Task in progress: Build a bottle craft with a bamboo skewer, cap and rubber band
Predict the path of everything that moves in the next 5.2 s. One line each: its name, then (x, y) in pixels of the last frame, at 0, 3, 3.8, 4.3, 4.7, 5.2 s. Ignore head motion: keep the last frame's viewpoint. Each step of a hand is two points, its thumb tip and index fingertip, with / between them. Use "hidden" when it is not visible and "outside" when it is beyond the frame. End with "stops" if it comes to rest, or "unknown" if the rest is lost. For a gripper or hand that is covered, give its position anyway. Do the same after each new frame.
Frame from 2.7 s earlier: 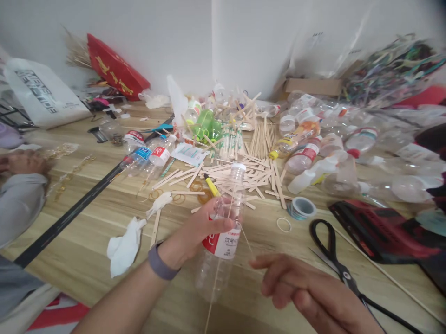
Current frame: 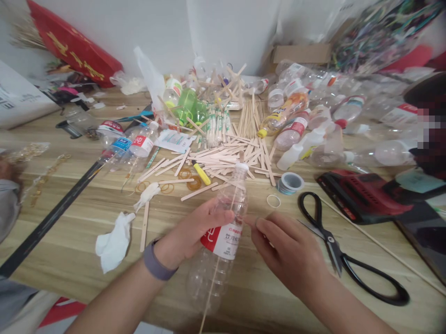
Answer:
clear plastic bottle with red-and-white label, white cap and bamboo skewer: (222, 237) (197, 220) (204, 240) (206, 242) (210, 255) (218, 241)
black scissors: (332, 243) (332, 243) (310, 235) (289, 228) (299, 204) (305, 238)
left hand: (238, 213)/(241, 207) (190, 186)/(221, 188) (196, 202)/(230, 190) (198, 205)/(233, 197) (200, 207)/(249, 221) (212, 205)/(236, 194)
right hand: (254, 225)/(249, 235) (372, 271)/(343, 248) unknown

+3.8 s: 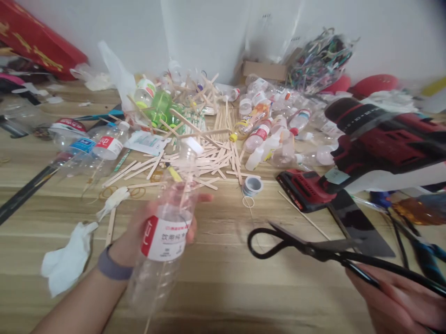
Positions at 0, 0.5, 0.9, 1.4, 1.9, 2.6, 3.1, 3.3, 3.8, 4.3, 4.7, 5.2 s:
clear plastic bottle with red-and-white label, white cap and bamboo skewer: (166, 237) (168, 240) (174, 252) (185, 239) (188, 230) (191, 229) (190, 227) (188, 227) (181, 227) (184, 230) (187, 228) (191, 226)
black scissors: (265, 225) (241, 218) (250, 198) (256, 226) (230, 243) (228, 241) (226, 241) (226, 241) (233, 238) (237, 237) (235, 230) (233, 222)
left hand: (157, 201)/(195, 189) (161, 204)/(198, 195) (165, 207)/(213, 216) (179, 204)/(205, 193) (186, 202)/(193, 185) (193, 208)/(190, 186) (188, 200)/(193, 186) (185, 195)/(196, 190) (179, 191)/(209, 213) (183, 197)/(204, 198) (188, 193)/(208, 205) (191, 192)/(207, 209)

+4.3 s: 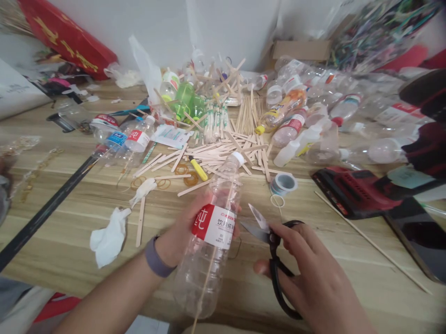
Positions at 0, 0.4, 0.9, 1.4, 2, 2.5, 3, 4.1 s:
black scissors: (272, 240) (269, 233) (267, 223) (268, 218) (273, 216) (279, 219) (282, 221) (295, 219)
thin string: (238, 246) (239, 245) (240, 247) (240, 250) (236, 255) hidden hidden (236, 252)
left hand: (213, 192)/(232, 195) (218, 188)/(236, 202) (218, 187)/(235, 207) (214, 185)/(239, 216) (219, 190)/(240, 222) (223, 194)/(240, 215) (223, 196)/(239, 217) (213, 191)/(237, 203)
right hand: (258, 256)/(262, 226) (263, 244)/(266, 221) (264, 231)/(268, 210) (273, 224)/(269, 207) (294, 220)/(274, 205) (304, 229)/(278, 210) (302, 229)/(282, 210) (300, 237)/(290, 205)

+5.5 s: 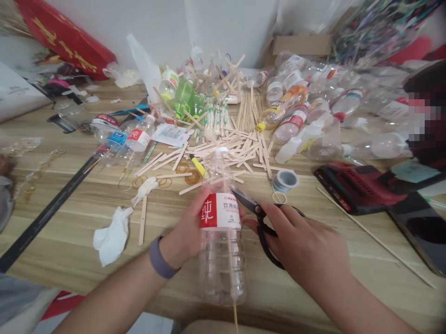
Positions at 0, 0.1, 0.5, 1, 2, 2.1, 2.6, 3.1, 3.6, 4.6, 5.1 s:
clear plastic bottle with red-and-white label, white cap and bamboo skewer: (220, 213) (220, 213) (219, 213) (215, 218) (217, 225) (217, 226) (217, 236) (217, 240) (217, 241) (211, 263) (212, 251)
black scissors: (260, 212) (260, 211) (260, 210) (270, 209) (274, 216) (275, 216) (284, 222) (287, 220) (285, 217) (281, 235) (296, 244)
left hand: (211, 180)/(235, 195) (210, 181)/(235, 203) (210, 180)/(235, 205) (212, 181)/(240, 208) (221, 190)/(242, 220) unknown
right hand: (259, 215)/(263, 203) (262, 215)/(263, 204) (260, 212)/(263, 202) (269, 212)/(270, 202) (275, 226)/(274, 207) (275, 227)/(275, 207) (307, 225)/(284, 212) (341, 221)/(285, 209) (309, 206)/(286, 209) (297, 220)/(277, 221) (309, 218)/(288, 218)

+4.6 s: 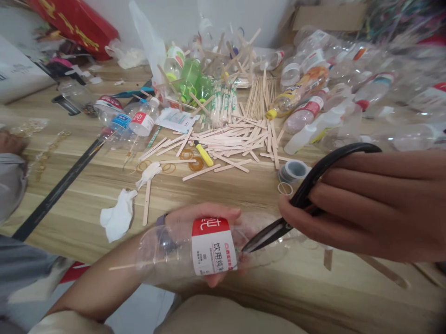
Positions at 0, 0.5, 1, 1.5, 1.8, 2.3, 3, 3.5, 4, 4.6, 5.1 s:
clear plastic bottle with red-and-white label, white cap and bamboo skewer: (213, 246) (214, 235) (223, 210) (227, 213) (227, 215) (228, 213) (226, 205) (238, 207) (245, 228) (258, 233) (258, 227)
black scissors: (287, 224) (302, 233) (302, 240) (287, 236) (284, 236) (294, 239) (337, 246) (377, 253) stops
thin string: hidden hidden (245, 234) hidden hidden hidden (251, 228) (257, 235) (261, 241) (291, 262) (290, 263)
left hand: (237, 210)/(264, 245) (233, 201)/(260, 234) (223, 175)/(241, 184) (230, 176)/(245, 192) (226, 177)/(246, 192) (226, 176)/(244, 191) (217, 169)/(235, 171) (224, 166)/(256, 184) (229, 185)/(265, 192) (254, 190)/(273, 184) (261, 186)/(276, 182)
right hand: (308, 209)/(283, 210) (321, 208)/(295, 207) (286, 254)/(287, 236) (258, 246)/(268, 237) (256, 249)/(262, 236) (268, 247)/(268, 236) unknown

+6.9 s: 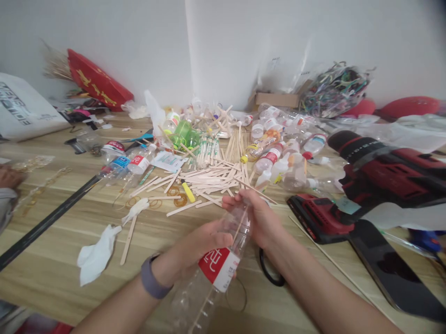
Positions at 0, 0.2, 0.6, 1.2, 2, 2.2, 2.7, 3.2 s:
clear plastic bottle with red-and-white label, white cap and bamboo skewer: (219, 266) (213, 275) (214, 278) (208, 248) (209, 237) (210, 238) (205, 238) (205, 248)
black scissors: (268, 267) (268, 267) (268, 267) (268, 267) (297, 249) (296, 244) stops
thin string: (244, 297) (244, 299) (243, 298) (237, 284) (234, 270) (235, 272) (237, 255) (237, 247)
left hand: (232, 236)/(241, 235) (211, 234)/(246, 244) (234, 255)/(241, 247) (209, 216)/(228, 227) (202, 205)/(226, 214) (204, 206)/(227, 216) (199, 208)/(220, 212) (194, 214)/(224, 218)
right hand: (237, 190)/(239, 199) (244, 192)/(241, 202) (237, 196)/(240, 205) (246, 198)/(239, 206) (308, 268)/(297, 261) (265, 259)/(258, 239) (248, 242)/(245, 255) (244, 241)/(246, 257)

